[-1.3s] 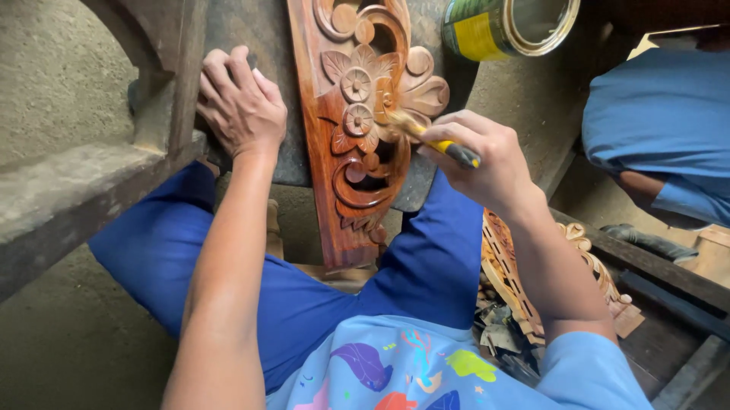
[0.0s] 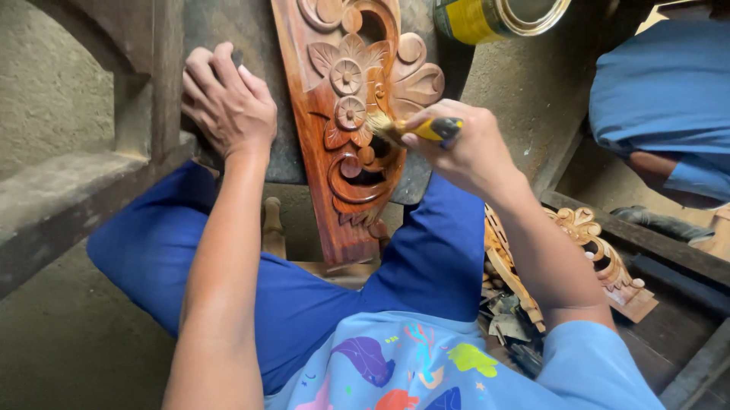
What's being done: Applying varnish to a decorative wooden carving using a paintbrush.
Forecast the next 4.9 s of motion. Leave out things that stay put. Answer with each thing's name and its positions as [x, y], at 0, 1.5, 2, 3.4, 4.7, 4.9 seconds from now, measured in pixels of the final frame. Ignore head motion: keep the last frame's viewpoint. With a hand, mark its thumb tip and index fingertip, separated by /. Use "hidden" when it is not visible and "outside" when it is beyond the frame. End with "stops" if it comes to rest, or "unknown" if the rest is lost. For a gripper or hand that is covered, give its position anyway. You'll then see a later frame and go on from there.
yellow-handled paintbrush: [417, 129] [440, 126] [428, 136] [425, 84] [373, 120] [370, 121]
right hand: [409, 142]/[410, 127] [436, 125]/[449, 122] [422, 141]/[439, 132] [414, 92]/[424, 75] [360, 130]/[375, 110] [358, 133]/[372, 112]

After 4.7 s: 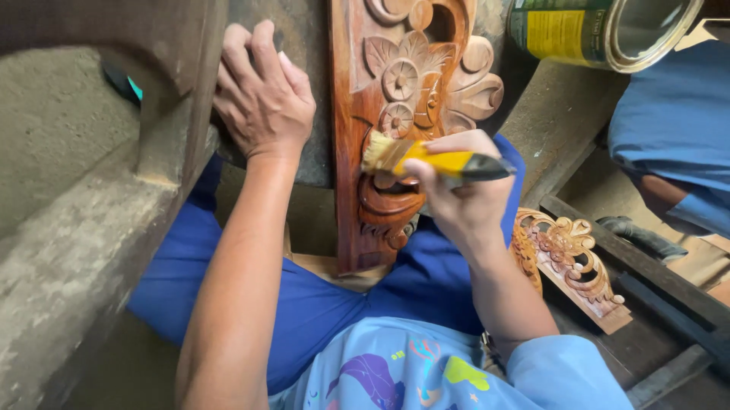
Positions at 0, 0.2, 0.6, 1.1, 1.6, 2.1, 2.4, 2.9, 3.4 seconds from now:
yellow-handled paintbrush: [427, 159] [424, 162] [435, 176] [421, 177] [500, 154] [493, 206] [539, 198] [447, 214] outside
left hand: [282, 57]/[261, 24] [281, 57]/[261, 24] [281, 58]/[261, 23] [284, 55]/[264, 22] [283, 60]/[262, 27] [281, 60]/[266, 27] [280, 57]/[264, 24] [282, 56]/[266, 22] [289, 46]/[274, 6]
right hand: [409, 166]/[433, 149] [407, 171]/[429, 153] [426, 184]/[449, 166] [414, 185]/[430, 170] [497, 160]/[525, 153] [488, 224]/[499, 209] [536, 206]/[555, 191] [442, 224]/[457, 207] outside

